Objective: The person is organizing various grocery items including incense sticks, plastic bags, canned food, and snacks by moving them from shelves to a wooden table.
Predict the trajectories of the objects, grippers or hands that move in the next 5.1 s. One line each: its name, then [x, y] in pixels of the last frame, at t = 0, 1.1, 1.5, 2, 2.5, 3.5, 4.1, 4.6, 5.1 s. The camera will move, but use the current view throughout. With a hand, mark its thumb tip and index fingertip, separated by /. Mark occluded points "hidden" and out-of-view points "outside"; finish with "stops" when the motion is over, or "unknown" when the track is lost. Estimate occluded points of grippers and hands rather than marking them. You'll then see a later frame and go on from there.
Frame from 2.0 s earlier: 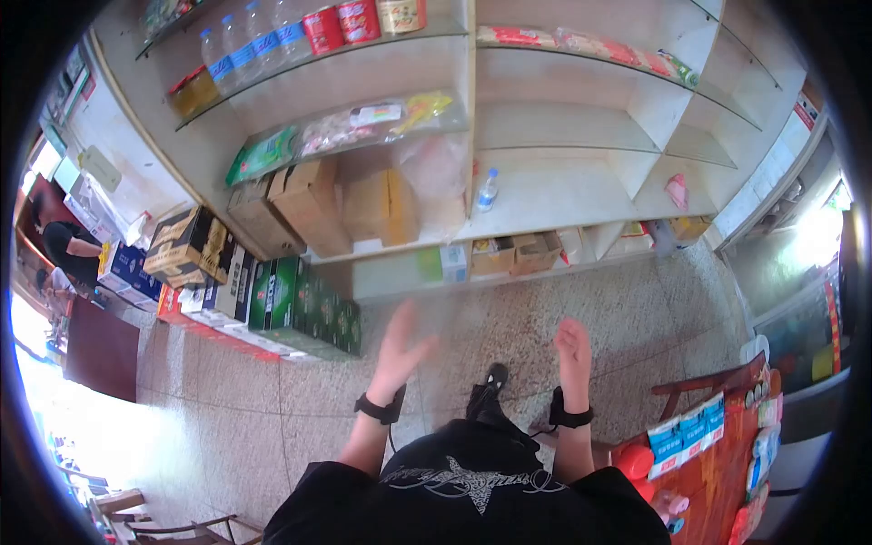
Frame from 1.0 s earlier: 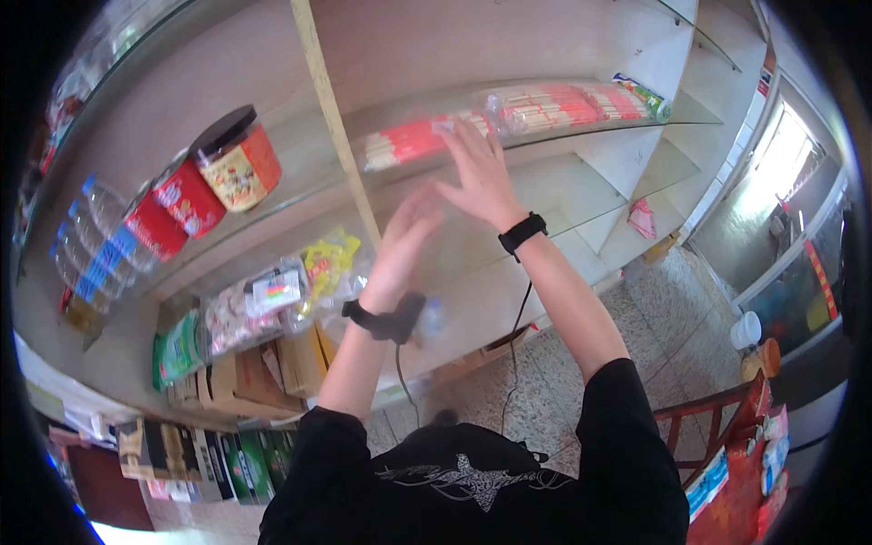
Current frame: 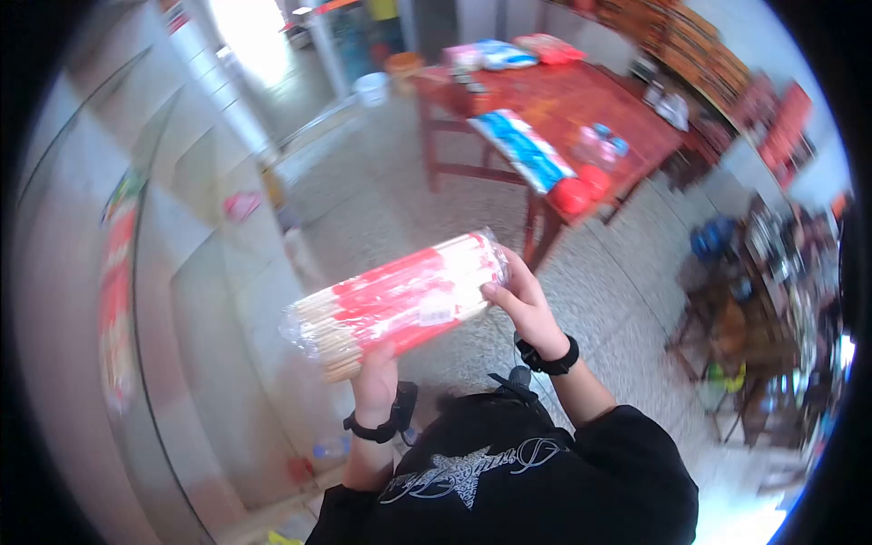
slim red pack of chopsticks: [398, 302] [688, 300] [694, 225] [660, 199] [639, 153] [620, 133] stops
left hand: [377, 340]/[359, 300] [685, 261]/[679, 251] [687, 188]/[681, 177] [655, 169]/[649, 162] [644, 132]/[634, 129] [687, 201]/[664, 202] [730, 379]/[708, 397] [688, 424]/[666, 442] [562, 443]/[529, 456]
right hand: [485, 283]/[489, 238] [728, 323]/[729, 317] [731, 239]/[732, 233] [695, 185]/[693, 183] [665, 124]/[660, 122] [666, 124]/[649, 114] [712, 263]/[690, 257] [659, 320]/[630, 317] [502, 268]/[468, 247]

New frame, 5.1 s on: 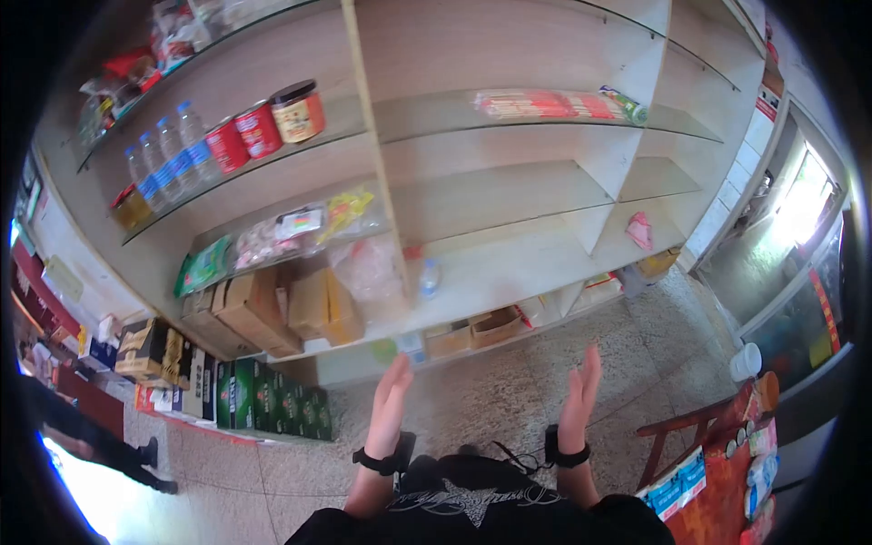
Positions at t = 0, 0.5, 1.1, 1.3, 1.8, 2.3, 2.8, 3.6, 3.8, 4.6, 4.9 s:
chopstick pack with red end: [525, 104] [525, 104] [525, 104] [525, 104] [515, 105] [524, 154] [514, 192] [577, 265] [604, 344] outside outside
left hand: [405, 371]/[402, 352] [451, 261]/[450, 255] [465, 137]/[465, 109] [485, 128]/[479, 100] [511, 123]/[495, 95] [503, 178]/[482, 163] [479, 205]/[474, 191] [546, 235]/[554, 233] [588, 293]/[598, 292] outside outside
right hand: [573, 370]/[593, 345] [575, 290]/[584, 279] [561, 129]/[568, 119] [557, 112]/[563, 100] [556, 114]/[561, 100] [570, 151]/[572, 142] [560, 213]/[562, 204] [570, 332]/[584, 333] [561, 419]/[575, 422] outside outside

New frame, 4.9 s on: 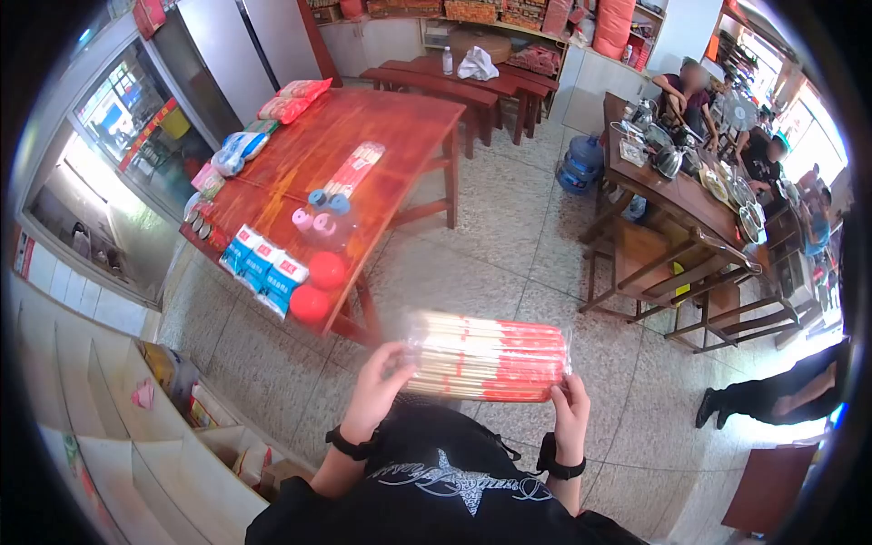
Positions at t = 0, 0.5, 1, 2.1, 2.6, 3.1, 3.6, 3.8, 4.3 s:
chopstick pack with red end: [486, 358] [466, 239] [432, 190] [401, 185] [405, 185] [419, 174] stops
left hand: [412, 363]/[408, 343] [396, 237]/[393, 225] [387, 213]/[380, 205] [397, 195]/[373, 213] [423, 217]/[394, 224] [493, 474]/[478, 495] [485, 530]/outside outside [282, 538]/outside
right hand: [550, 387]/[553, 374] [528, 258]/[529, 247] [481, 168]/[479, 166] [419, 158]/[418, 153] [423, 154]/[420, 143] [394, 377]/[372, 381] [352, 460]/[343, 467] [275, 459]/[268, 464] [210, 424]/[209, 427]

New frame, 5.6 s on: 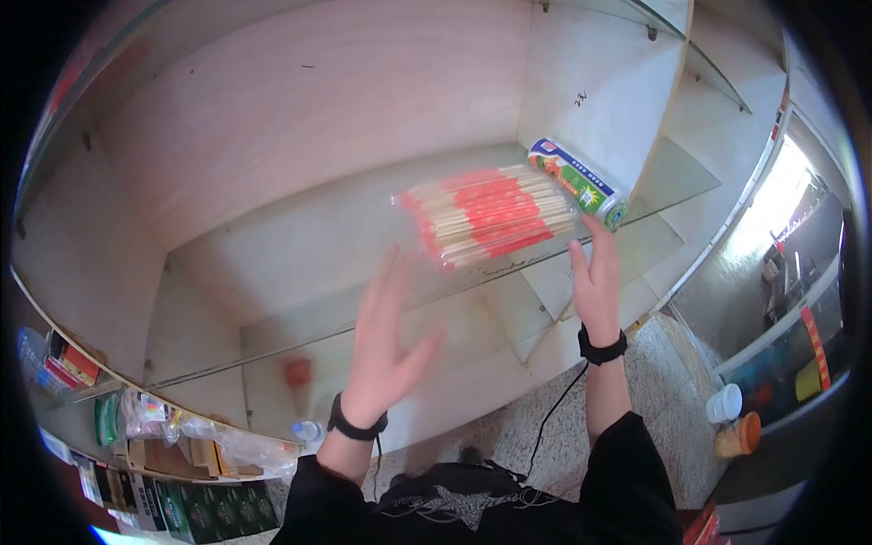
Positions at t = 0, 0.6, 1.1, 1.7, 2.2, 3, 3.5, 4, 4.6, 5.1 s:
chopstick pack with red middle band: [488, 214] [477, 265] [487, 326] [475, 414] [486, 543] hidden hidden hidden hidden hidden
left hand: [434, 321]/[413, 255] [418, 328]/[380, 281] [428, 395]/[401, 354] [390, 417]/[396, 380] [428, 498]/[457, 469] unknown
right hand: [576, 239]/[586, 215] [559, 287]/[579, 239] [562, 342]/[576, 311] [514, 462]/[552, 438] outside unknown

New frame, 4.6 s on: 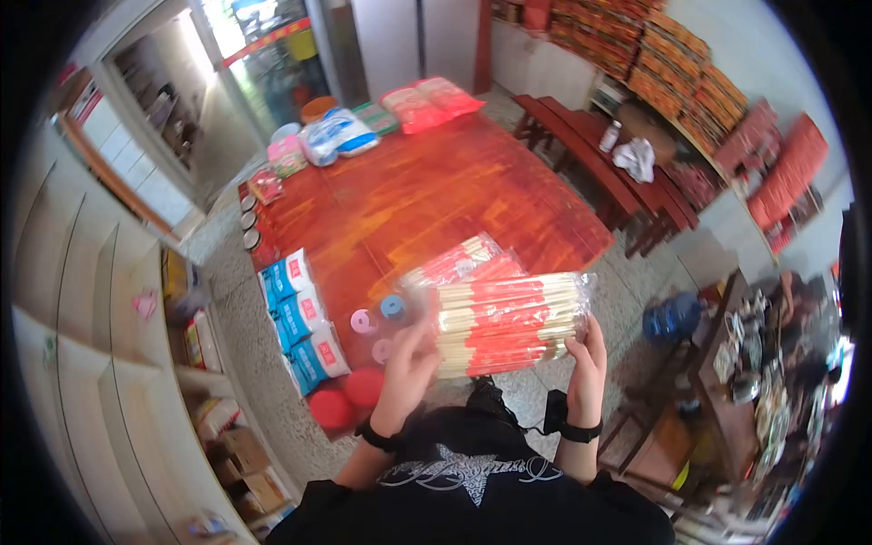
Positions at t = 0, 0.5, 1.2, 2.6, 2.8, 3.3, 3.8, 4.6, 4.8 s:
chopstick pack with red middle band: [507, 324] [476, 253] [489, 267] stops
left hand: [436, 350]/[427, 312] [435, 279]/[414, 258] [476, 301]/[425, 289] outside outside [170, 515]/[161, 512] [115, 471]/[109, 467] [62, 382]/[54, 379] [53, 366]/[46, 371]
right hand: [569, 337]/[580, 305] [523, 232]/[518, 211] [517, 245]/[521, 218] [245, 543]/[229, 533] unknown

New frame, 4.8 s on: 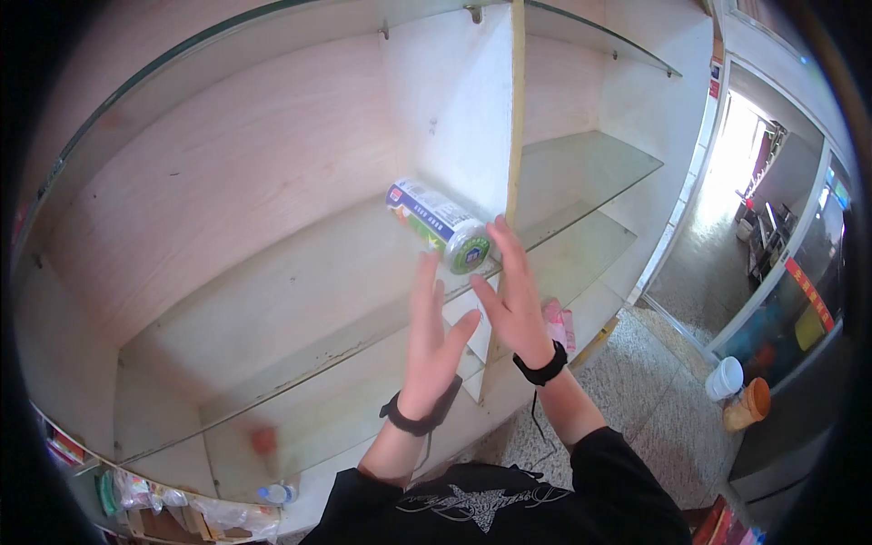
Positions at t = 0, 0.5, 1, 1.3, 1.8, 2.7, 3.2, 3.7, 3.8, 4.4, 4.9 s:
roll of plastic food bags: [439, 225] [444, 231] [491, 385] [508, 471] outside outside outside hidden hidden hidden hidden
left hand: [474, 311]/[436, 251] [487, 302]/[448, 241] [437, 374]/[405, 311] [437, 457]/[441, 401] [387, 539]/[398, 504] outside unknown
right hand: [478, 273]/[496, 222] [455, 280]/[488, 229] [525, 449]/[579, 398] outside/[566, 531] outside outside unknown

